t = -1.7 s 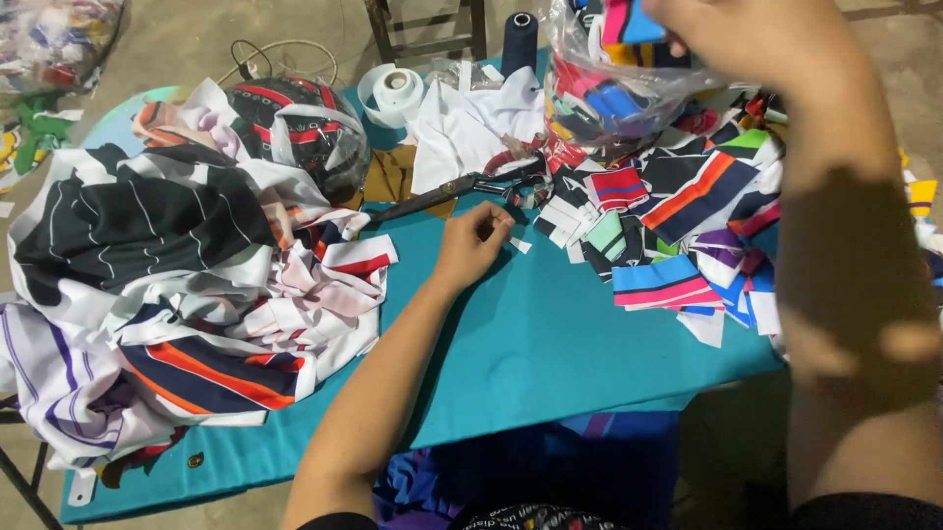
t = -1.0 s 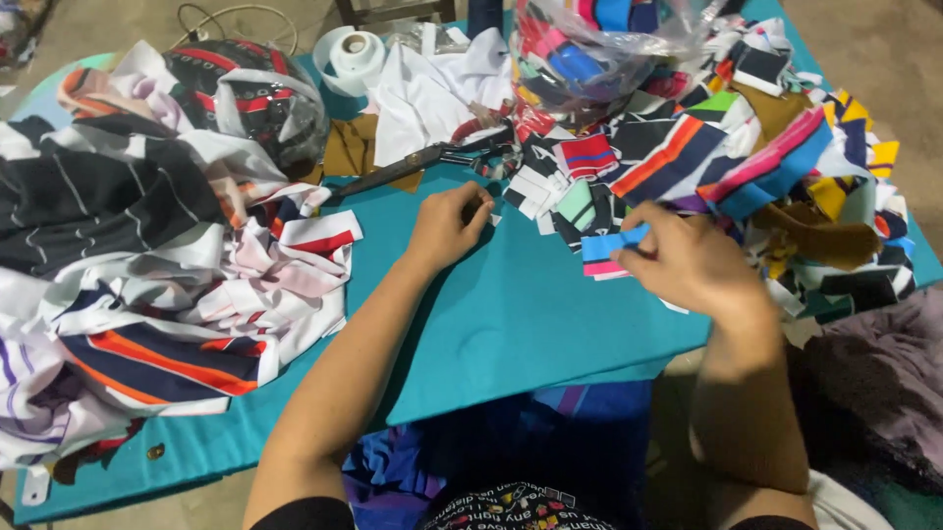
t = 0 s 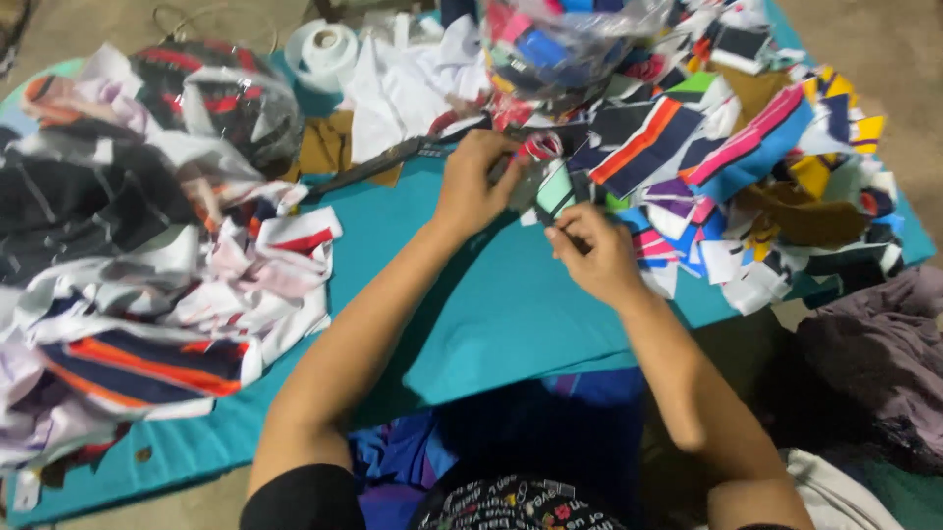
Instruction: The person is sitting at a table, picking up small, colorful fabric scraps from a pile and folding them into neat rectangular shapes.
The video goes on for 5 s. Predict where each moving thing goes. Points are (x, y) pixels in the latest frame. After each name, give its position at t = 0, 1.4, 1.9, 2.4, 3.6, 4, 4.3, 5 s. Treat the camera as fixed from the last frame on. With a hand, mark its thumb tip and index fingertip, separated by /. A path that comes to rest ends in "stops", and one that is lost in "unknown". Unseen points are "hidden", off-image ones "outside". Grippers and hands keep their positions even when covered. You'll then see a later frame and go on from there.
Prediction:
red fabric strip with blue stripe: (539, 147) (400, 222) (404, 219) (405, 216) (401, 219) (387, 223) (405, 206) (415, 184)
left hand: (524, 161)/(520, 154) (392, 212)/(388, 199) (382, 206)/(386, 206) (372, 207)/(369, 198) (344, 194)/(337, 191) (313, 181)/(313, 186) (314, 186)/(314, 184) (327, 187)/(321, 186)
right hand: (550, 230)/(557, 229) (417, 218)/(423, 214) (427, 200)/(435, 214) (441, 196)/(444, 195) (449, 229)/(441, 207) (447, 245)/(442, 232) (479, 212)/(477, 205) (494, 160)/(499, 157)

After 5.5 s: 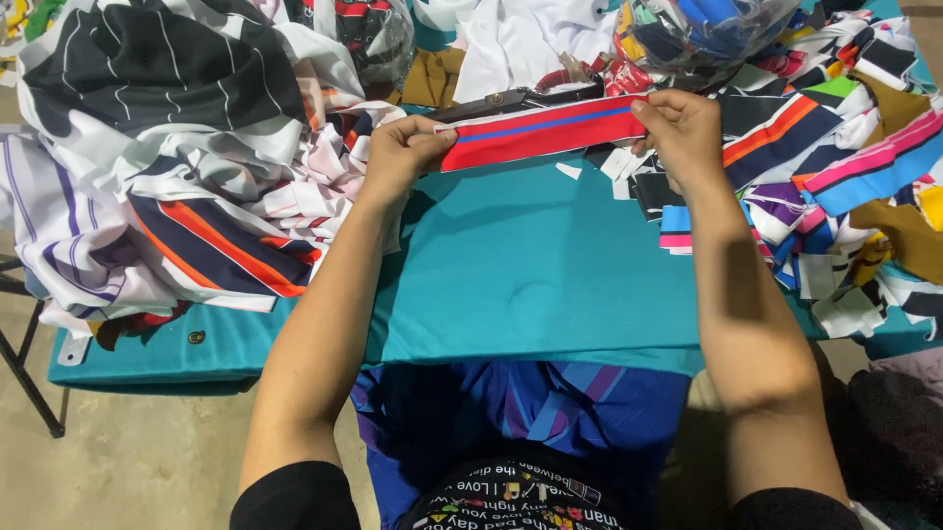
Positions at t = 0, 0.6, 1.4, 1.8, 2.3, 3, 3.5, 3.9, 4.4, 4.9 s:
red fabric strip with blue stripe: (541, 131) (549, 152) (550, 167) (553, 172) (551, 170) (541, 171) (568, 162) (554, 166) (545, 166) (544, 170)
left hand: (456, 133)/(447, 142) (471, 174)/(461, 170) (476, 202)/(471, 204) (474, 205)/(475, 199) (500, 176)/(479, 177) (536, 117)/(569, 85) (563, 226)/(569, 204) (523, 196)/(518, 185) stops
right hand: (633, 103)/(637, 105) (634, 106)/(632, 105) (628, 115)/(625, 122) (630, 116)/(626, 120) (622, 119)/(621, 123) (621, 122)/(613, 126) (637, 149)/(636, 123) (597, 218)/(621, 200) (570, 151)/(589, 138) (556, 138)/(567, 145)

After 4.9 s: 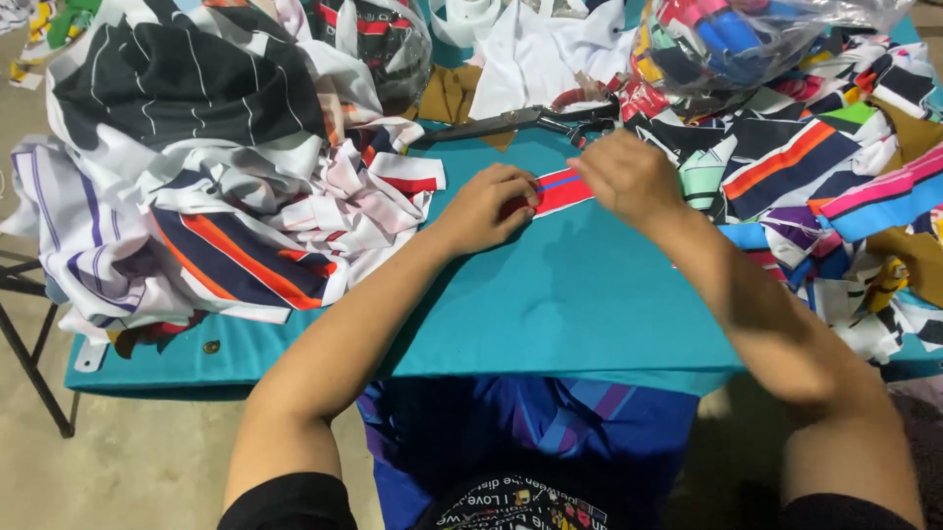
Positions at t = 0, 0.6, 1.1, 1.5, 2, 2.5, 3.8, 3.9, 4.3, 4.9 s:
red fabric strip with blue stripe: (560, 190) (565, 187) (569, 182) (569, 183) (568, 189) (529, 207) (517, 210) (519, 209) (516, 199) (514, 182)
left hand: (536, 211)/(533, 206) (507, 196)/(510, 186) (504, 197)/(506, 186) (504, 201)/(508, 185) (508, 211)/(510, 190) (493, 169)/(498, 161) (506, 213)/(507, 186) (506, 214)/(507, 187) (502, 209)/(504, 195) (495, 185)/(498, 179)
right hand: (573, 158)/(583, 165) (637, 148)/(653, 151) (638, 137)/(641, 126) (644, 136)/(645, 132) (646, 140)/(645, 133) (555, 172)/(556, 168) (539, 190)/(543, 169) (546, 195)/(541, 168) (538, 177)/(540, 154) (538, 183)/(530, 177)

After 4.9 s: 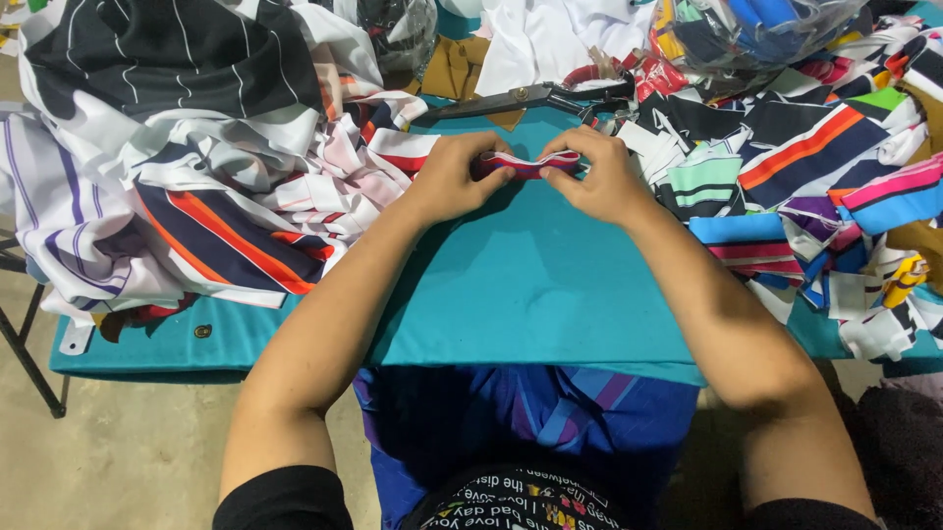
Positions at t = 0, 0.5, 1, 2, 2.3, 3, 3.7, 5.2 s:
red fabric strip with blue stripe: (526, 166) (526, 163) (528, 157) (538, 175) (535, 180) (521, 191) (521, 196) (530, 160)
left hand: (506, 170)/(509, 163) (496, 160)/(500, 147) (493, 153)/(502, 147) (501, 189)/(506, 167) (503, 199)/(504, 179) (497, 169)/(511, 159) (507, 180)/(512, 174) (511, 168)/(507, 161)
right hand: (551, 168)/(544, 161) (554, 160)/(549, 154) (563, 159)/(556, 152) (580, 153)/(572, 144) (575, 154)/(566, 139) (541, 169)/(536, 149) (531, 171)/(543, 167) (543, 166)/(544, 159)

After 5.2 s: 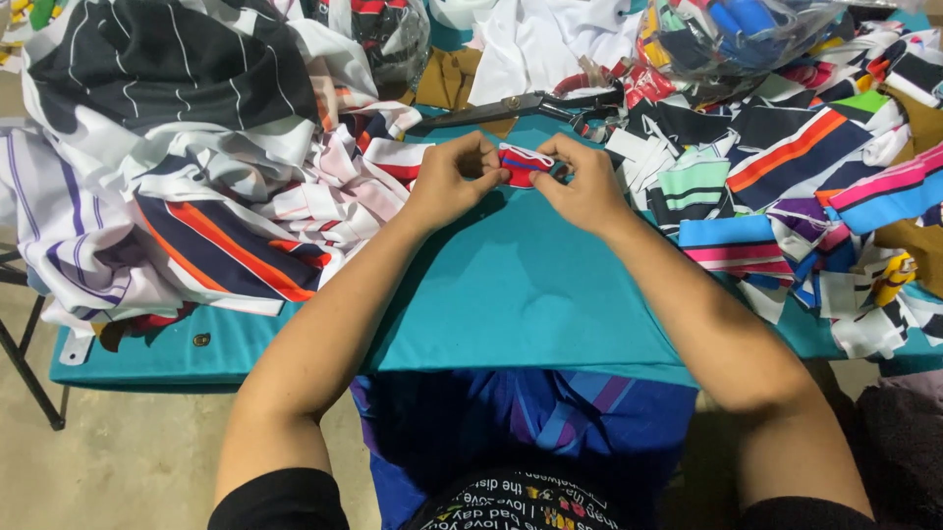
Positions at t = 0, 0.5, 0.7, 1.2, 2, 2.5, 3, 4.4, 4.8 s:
red fabric strip with blue stripe: (522, 166) (523, 166) (524, 166) (521, 175) (520, 169) (521, 197) (516, 203) (518, 180) (516, 180)
left hand: (504, 175)/(499, 168) (507, 172)/(505, 164) (507, 176)/(508, 167) (507, 177)/(515, 144) (506, 156)/(508, 155) (512, 179)/(516, 182) (513, 198)/(517, 190) (503, 178)/(512, 168) (501, 171)/(509, 171)
right hand: (535, 172)/(536, 166) (532, 171)/(533, 161) (524, 173)/(519, 138) (526, 165)/(521, 158) (527, 170)/(526, 173) (526, 184)/(521, 171) (519, 187)/(518, 181) (533, 180)/(518, 159) (539, 175)/(518, 166)

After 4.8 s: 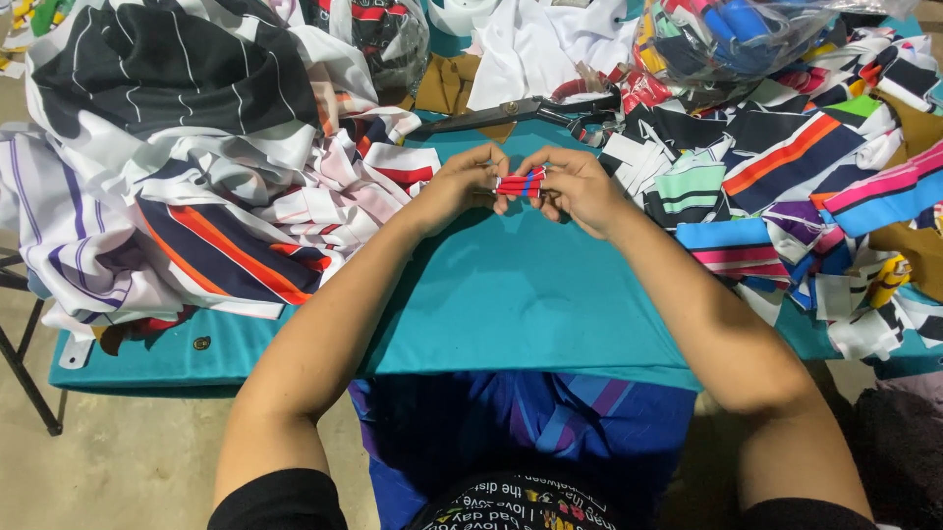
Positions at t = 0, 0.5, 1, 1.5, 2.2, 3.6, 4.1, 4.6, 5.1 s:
red fabric strip with blue stripe: (517, 185) (517, 181) (519, 180) (528, 174) (533, 182) (504, 170) (523, 171) (528, 157) (586, 129)
left hand: (503, 177)/(510, 176) (509, 189)/(508, 179) (507, 188)/(509, 169) (511, 180)/(511, 161) (519, 181)/(519, 172) (510, 182)/(508, 185) (513, 177)/(514, 184) (514, 165)/(512, 166) (573, 119)/(578, 124)
right hand: (540, 181)/(519, 171) (540, 178)/(515, 160) (517, 185)/(518, 175) (523, 176)/(523, 166) (519, 193)/(519, 189) (536, 160)/(532, 179) (531, 165)/(528, 164) (544, 154)/(545, 143) (589, 128)/(611, 150)

